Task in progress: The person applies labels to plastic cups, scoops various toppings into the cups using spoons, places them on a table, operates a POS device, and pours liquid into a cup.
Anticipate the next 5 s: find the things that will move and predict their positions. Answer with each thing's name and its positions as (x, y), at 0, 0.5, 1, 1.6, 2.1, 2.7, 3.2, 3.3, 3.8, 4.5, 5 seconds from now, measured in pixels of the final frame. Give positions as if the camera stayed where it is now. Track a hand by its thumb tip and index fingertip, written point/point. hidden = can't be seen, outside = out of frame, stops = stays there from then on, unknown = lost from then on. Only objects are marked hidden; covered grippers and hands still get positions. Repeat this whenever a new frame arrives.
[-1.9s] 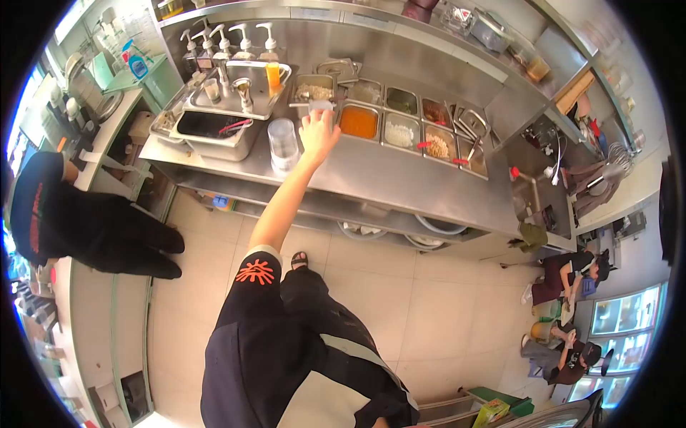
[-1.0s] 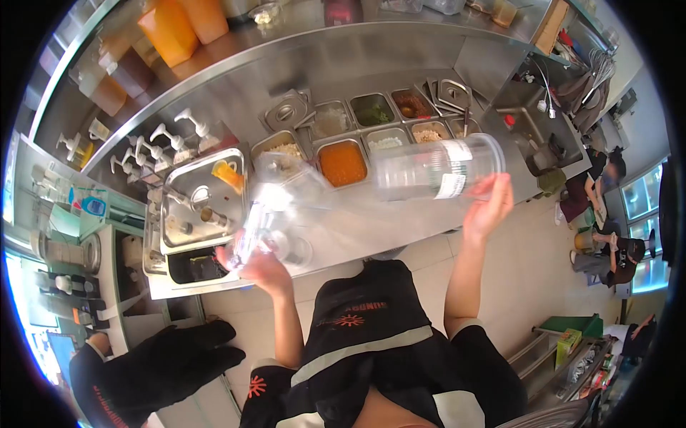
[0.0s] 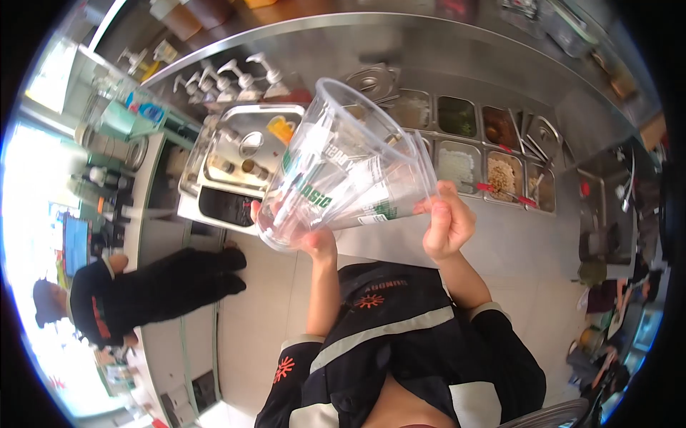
clear plastic cup: (322, 171) (183, 295) (179, 276) (159, 251) (185, 237) (196, 238) (200, 213) (197, 213) (175, 235) (180, 220) (164, 219)
clear plastic cup: (381, 193) (219, 307) (205, 296) (176, 283) (205, 258) (217, 253) (208, 247) (204, 245) (193, 244) (202, 215) (180, 255)
stack of clear plastic cups: (311, 222) (309, 219) (327, 188) (318, 188) stops
red-handled strainer ladle: (254, 206) (254, 206) (254, 206) (239, 210) (226, 210) (240, 209) (217, 197) (226, 203) (235, 207) (215, 214) (253, 206)
left hand: (304, 242)/(253, 202) (219, 321)/(212, 292) (204, 295)/(205, 267) (169, 272)/(174, 247) (180, 267)/(192, 252) (178, 258)/(191, 255) (184, 246)/(203, 240) (187, 248)/(204, 242) (171, 263)/(187, 251) (170, 245)/(182, 239) (176, 249)/(190, 226)
right hand: (438, 202)/(424, 203) (320, 184)/(318, 197) (340, 179)/(344, 184) (248, 208)/(251, 205) (230, 213)/(238, 210) (249, 220)/(257, 219) (224, 219)/(227, 217) (231, 216)/(234, 216) (236, 217)/(243, 216) (219, 234)/(220, 235) (322, 189)/(326, 187)

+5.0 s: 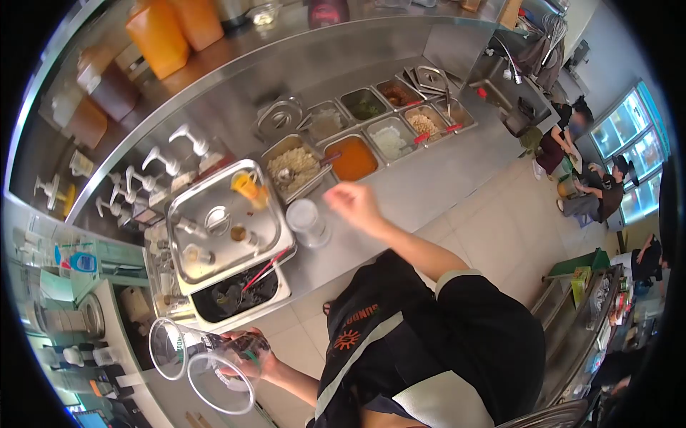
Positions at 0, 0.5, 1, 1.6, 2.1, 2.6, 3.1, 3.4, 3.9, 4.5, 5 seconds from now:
clear plastic cup: (184, 347) (362, 201) (384, 160) (359, 166) (365, 193) (355, 178) (350, 211) (357, 186) (395, 152) (422, 135) (397, 131)
clear plastic cup: (229, 372) (408, 244) (413, 174) (390, 166) (396, 189) (387, 178) (372, 192) (383, 178) (430, 171) (444, 151) (424, 136)
red-handled metal spoon: (416, 141) (407, 134) (422, 118) (415, 119) (370, 137) (374, 127) (387, 134) (404, 138) (394, 143) (383, 150) (383, 150)
red-handled metal spoon: (446, 129) (446, 129) (446, 129) (446, 129) (446, 129) (446, 129) (446, 129) (446, 129) (447, 123) (460, 109) (454, 112)
left hand: (220, 369)/(217, 335) (361, 230)/(371, 214) (375, 177)/(376, 178) (364, 184)/(351, 192) (369, 212)/(363, 209) (359, 204)/(360, 196) (362, 228)/(355, 227) (373, 205)/(365, 201) (396, 170)/(392, 169) (407, 145)/(410, 149) (397, 140)/(385, 146)
right hand: (332, 200)/(332, 197) (407, 140)/(406, 135) (427, 120)/(426, 116) (421, 121)/(420, 118) (376, 136)/(373, 133) (384, 130)/(381, 125) (400, 126)/(397, 122) (414, 134)/(408, 126) (453, 128)/(452, 125) (467, 115)/(466, 110) (461, 119)/(461, 117)

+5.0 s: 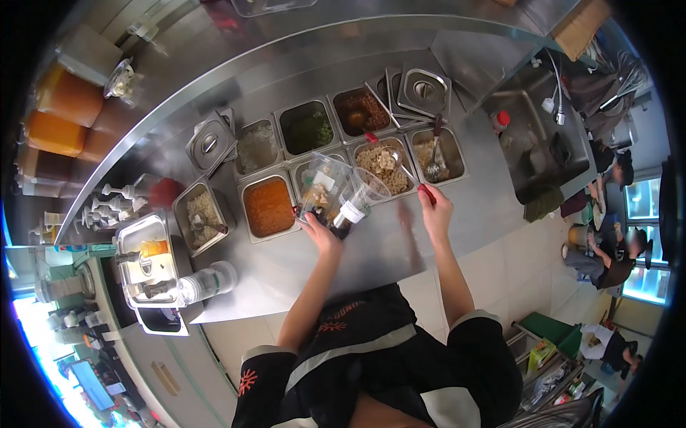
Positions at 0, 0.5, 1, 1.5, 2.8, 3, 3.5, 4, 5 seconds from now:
clear plastic cup: (320, 189) (331, 181) (421, 351) hidden hidden hidden hidden hidden hidden
clear plastic cup: (358, 201) (370, 205) (391, 372) outside hidden hidden hidden hidden hidden
stack of clear plastic cups: (208, 282) (208, 282) hidden hidden (202, 279) (240, 338) (224, 356) (210, 295) (195, 301)
clear plastic cup: hidden hidden hidden hidden hidden hidden hidden (252, 315) (157, 359)
clear plastic cup: hidden hidden hidden hidden hidden hidden hidden (267, 313) (150, 335)
red-handled metal spoon: (413, 178) (406, 187) hidden hidden (407, 191) (407, 191) (407, 191) (407, 191) hidden
left hand: (307, 213)/(302, 206) (307, 215)/(323, 196) (381, 330)/(394, 331) (375, 333)/(369, 325) (213, 291)/(183, 289) (229, 356)/(202, 323) (223, 377)/(205, 349) (214, 307)/(199, 286) (161, 392)/(155, 369)
right hand: (421, 192)/(423, 186) (415, 199)/(425, 189) (409, 390)/(414, 386) outside (390, 385)/(401, 377) (319, 376)/(327, 362) (238, 369)/(240, 365) (272, 311)/(282, 312) (155, 347)/(162, 347)

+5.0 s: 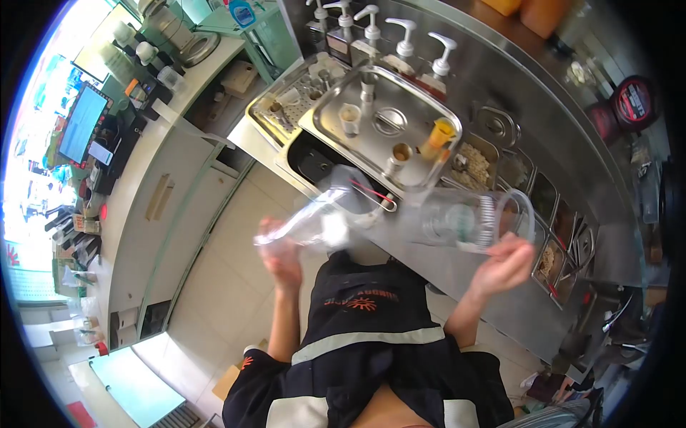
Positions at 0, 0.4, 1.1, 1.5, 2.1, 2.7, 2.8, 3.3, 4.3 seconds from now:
clear plastic cup: (322, 217) (260, 180) (224, 152) (238, 149) (245, 154) (257, 153) (253, 163) (259, 175) (320, 182)
clear plastic cup: (472, 219) (278, 209) (232, 197) (245, 191) (273, 172) (257, 192) (250, 203) (271, 209) (296, 261)
red-handled strainer ladle: (371, 195) (371, 195) (354, 174) (334, 185) (341, 188) (336, 181) (330, 193) (348, 195) (379, 197)
left hand: (273, 261)/(269, 217) (203, 214)/(224, 179) (205, 188)/(225, 171) (208, 185)/(230, 174) (218, 175)/(223, 171) (217, 184)/(243, 181) (216, 192)/(241, 191) (219, 191)/(242, 193) (326, 200)/(368, 190)
right hand: (515, 251)/(496, 251) (265, 255)/(277, 237) (361, 191)/(364, 192) (348, 200)/(361, 203) (352, 227)/(364, 235) (346, 193)/(351, 198) (339, 203)/(348, 207) (364, 221)/(371, 231) (517, 236)/(522, 235)

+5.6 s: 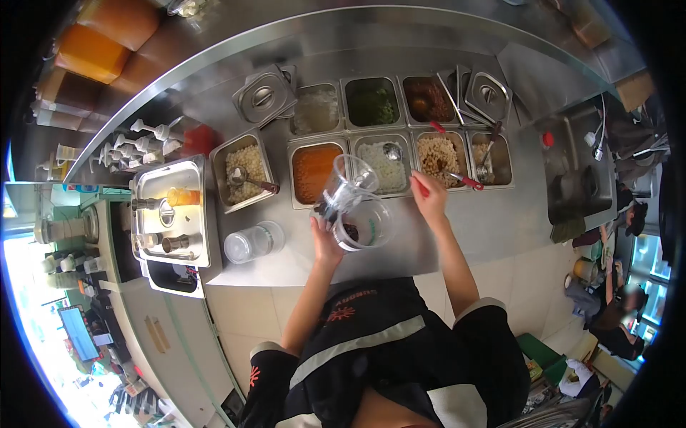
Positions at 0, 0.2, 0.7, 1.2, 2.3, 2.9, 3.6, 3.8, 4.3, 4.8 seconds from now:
clear plastic cup: (345, 189) (315, 200) (315, 193) (304, 216) (312, 213) (367, 193) (420, 175) (401, 161) (386, 153) (402, 158)
clear plastic cup: (361, 223) (350, 213) (349, 211) (334, 231) (340, 227) (380, 243) (438, 208) (419, 195) (415, 175) (426, 197)
red-handled metal spoon: (408, 170) (405, 172) (380, 165) (342, 175) (396, 185) hidden hidden hidden hidden hidden
red-handled metal spoon: (461, 179) (461, 179) (461, 179) (461, 179) (461, 179) (450, 172) (495, 185) (464, 172) (482, 175) (464, 189)
left hand: (309, 218)/(330, 208) (297, 228)/(311, 215) (295, 232)/(307, 215) (284, 246)/(298, 232) (301, 249)/(316, 232) (336, 227)/(364, 213) (382, 191)/(396, 188) (371, 187)/(385, 182) (357, 173)/(362, 164) (361, 184)/(379, 173)
right hand: (413, 180)/(415, 173) (405, 173)/(407, 169) (387, 178)/(388, 170) (354, 177)/(353, 170) (404, 190)/(401, 177) (454, 175)/(455, 172) (501, 207)/(505, 198) (470, 185)/(470, 181) (496, 199)/(498, 193) (470, 198)/(479, 190)

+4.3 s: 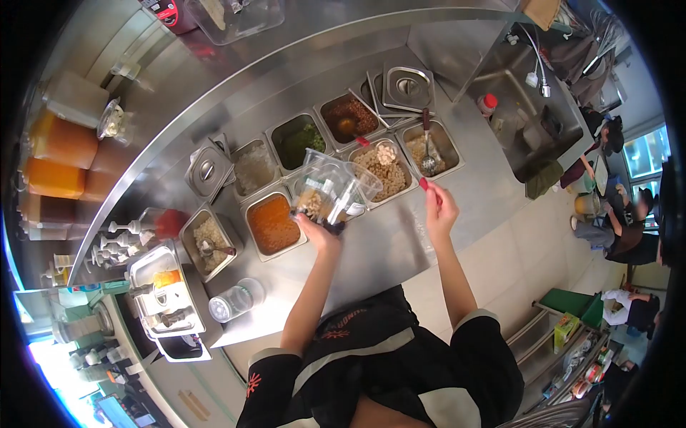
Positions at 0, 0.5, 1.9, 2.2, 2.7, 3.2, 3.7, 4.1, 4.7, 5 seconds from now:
stack of clear plastic cups: (236, 301) (236, 301) (236, 301) (236, 301) (236, 301) (236, 301) (236, 301) (236, 301) (292, 322) (286, 355)
clear plastic cup: (318, 186) (326, 188) outside hidden hidden hidden hidden hidden hidden hidden
clear plastic cup: (353, 196) (362, 215) outside outside hidden hidden hidden hidden hidden hidden
red-handled metal spoon: (409, 172) (401, 196) hidden hidden hidden hidden hidden hidden (368, 252) (368, 252)
left hand: (296, 215)/(303, 203) (294, 227)/(314, 208) outside outside (457, 387)/(450, 388) (475, 375)/(468, 374) (437, 354)/(428, 351) (384, 356)/(374, 348) (254, 351)/(232, 331) (247, 388)/(232, 365)
right hand: (431, 190)/(431, 184) (410, 198)/(418, 186) outside outside outside outside outside (522, 416)/(527, 415) (405, 389)/(411, 379) (306, 396)/(301, 381)

